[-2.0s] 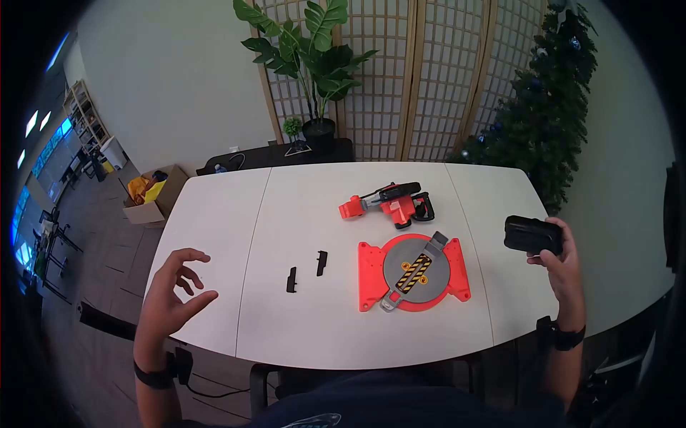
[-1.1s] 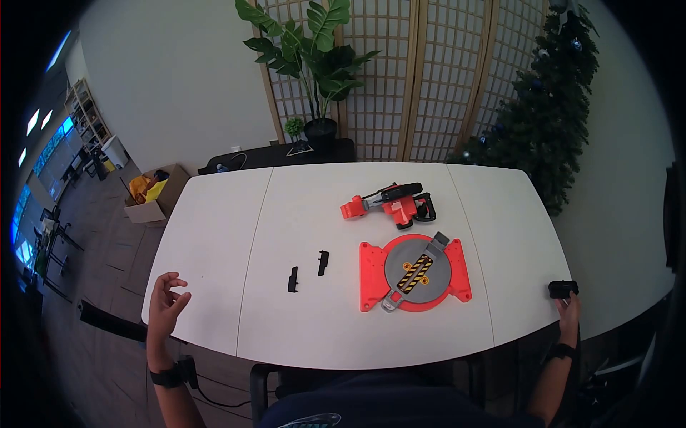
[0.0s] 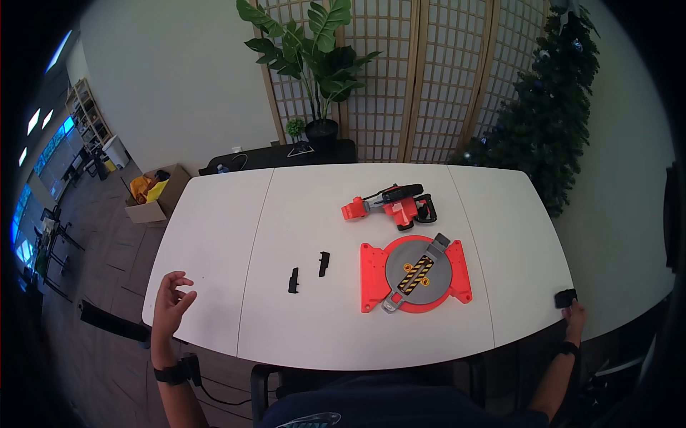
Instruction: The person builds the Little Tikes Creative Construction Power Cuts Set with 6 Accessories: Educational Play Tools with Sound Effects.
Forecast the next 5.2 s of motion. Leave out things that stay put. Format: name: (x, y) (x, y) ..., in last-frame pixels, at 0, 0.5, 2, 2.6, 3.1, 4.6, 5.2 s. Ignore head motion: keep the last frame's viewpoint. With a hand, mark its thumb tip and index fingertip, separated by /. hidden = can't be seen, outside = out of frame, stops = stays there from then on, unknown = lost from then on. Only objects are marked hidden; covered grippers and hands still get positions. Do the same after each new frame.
orange and black toy saw arm: (393, 205) (393, 205) (393, 205) (393, 205) (393, 205) (388, 199) (363, 215)
left hand: (194, 292)/(184, 272) (200, 285)/(190, 263) (272, 241)/(266, 217) (280, 240)/(276, 217) (285, 236)/(280, 215) (323, 233)/(317, 214) (343, 215)/(339, 188)
right hand: (574, 295)/(573, 298) (569, 271)/(573, 270) (434, 253)/(444, 237) (426, 245)/(436, 231) (430, 227)/(438, 222) (430, 203)/(429, 198) (407, 214)/(407, 211)

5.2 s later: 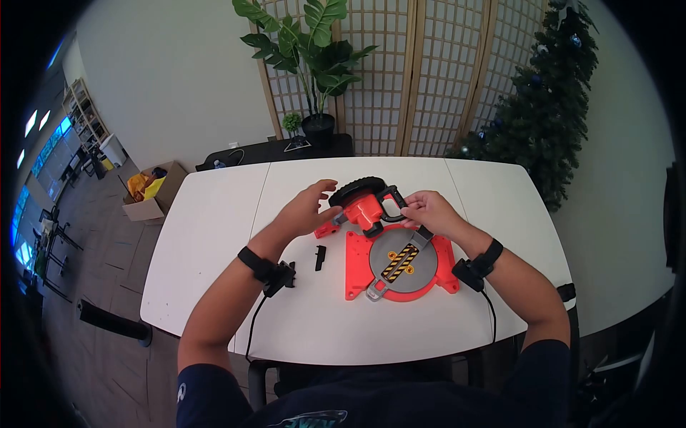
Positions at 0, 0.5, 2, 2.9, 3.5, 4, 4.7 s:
orange and black toy saw arm: (358, 209) (351, 210) (328, 195) (326, 196) (326, 220) stops
black plastic knob: hidden hidden (421, 213) (425, 215) (427, 226) stops
left hand: (339, 208)/(334, 182) (345, 202)/(339, 188) (329, 187)/(322, 175) (331, 192)/(315, 178) (321, 216)/(309, 199) (328, 258)/(324, 237) (317, 275)/(315, 260)
right hand: (402, 208)/(402, 205) (395, 210)/(393, 207) (425, 217)/(421, 206) (426, 218)/(427, 204) (437, 285)/(439, 235) (438, 288)/(438, 239) (442, 289)/(437, 239)

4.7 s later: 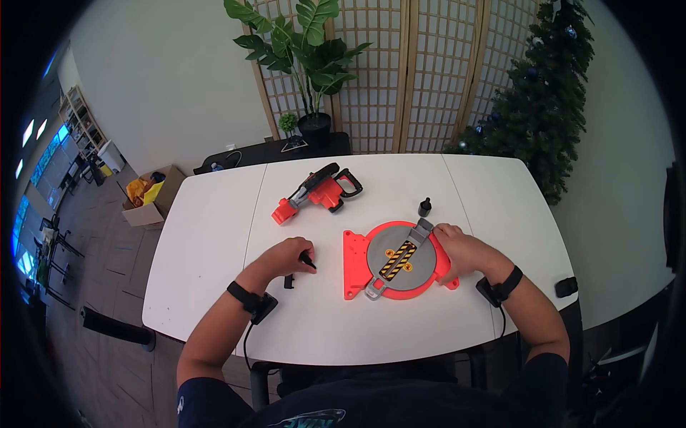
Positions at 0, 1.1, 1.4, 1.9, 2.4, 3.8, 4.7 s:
orange saw base with gray turntable: (400, 260) (365, 283) (364, 288) (364, 288) (364, 288) (360, 274) (359, 275)
black plastic fence piece: (308, 260) (339, 259) (362, 268) (410, 247) (438, 246) hidden hidden
left hand: (312, 269)/(310, 255) (339, 260)/(336, 256) (354, 268)/(353, 261) (351, 284)/(352, 260) (324, 318)/(326, 254) (320, 302)/(330, 247) (318, 307)/(327, 245)
right hand: (442, 282)/(436, 230) (407, 306)/(402, 254) (395, 279)/(396, 247) (416, 252)/(415, 244) (441, 249)/(443, 242) (409, 289)/(399, 244) (380, 250)/(391, 238)

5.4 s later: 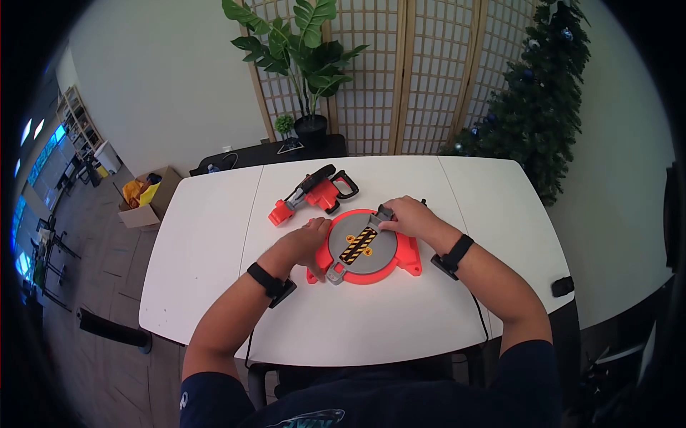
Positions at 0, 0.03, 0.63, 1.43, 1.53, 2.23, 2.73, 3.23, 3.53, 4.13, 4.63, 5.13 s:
right hand: (382, 224)/(384, 205) (382, 224)/(384, 205) (377, 223)/(376, 203) (374, 220)/(369, 200) (373, 220)/(368, 200) (367, 219)/(358, 199) unknown

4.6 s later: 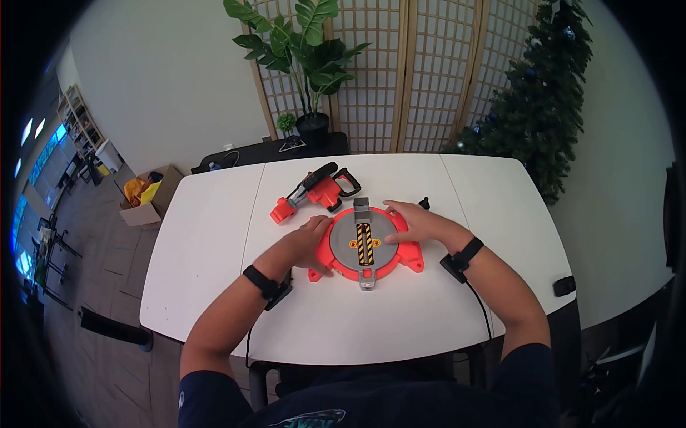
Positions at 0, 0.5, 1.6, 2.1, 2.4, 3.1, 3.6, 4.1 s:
left hand: (327, 276)/(331, 219) (337, 266)/(334, 219) (336, 266)/(332, 219) (334, 271)/(332, 218) stops
right hand: (387, 237)/(385, 201) (397, 263)/(390, 216) (394, 261)/(388, 217) (396, 262)/(390, 217) (401, 267)/(390, 217) (404, 262)/(392, 214) (414, 257)/(404, 213) (435, 234)/(435, 222)

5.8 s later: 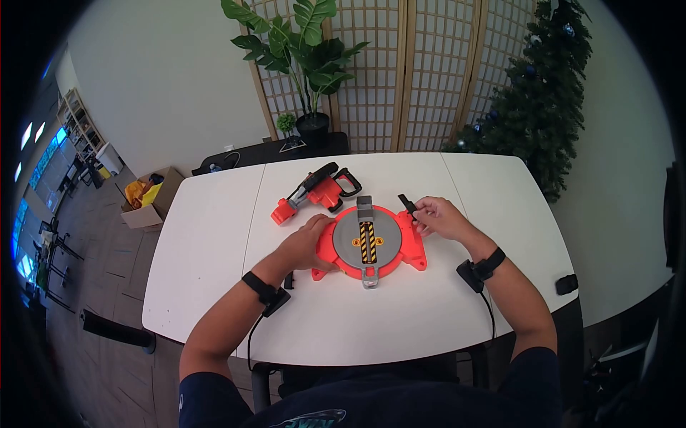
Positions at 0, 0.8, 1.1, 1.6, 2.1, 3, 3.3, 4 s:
black plastic fence piece: (408, 205) (398, 223) stops
black plastic fence piece: (289, 279) (289, 279) (289, 279) (289, 279) (289, 279) (289, 279) (289, 279) (292, 264)
right hand: (416, 213)/(415, 212) (410, 221)/(409, 220) (408, 220)/(408, 219) (408, 223)/(410, 221) stops

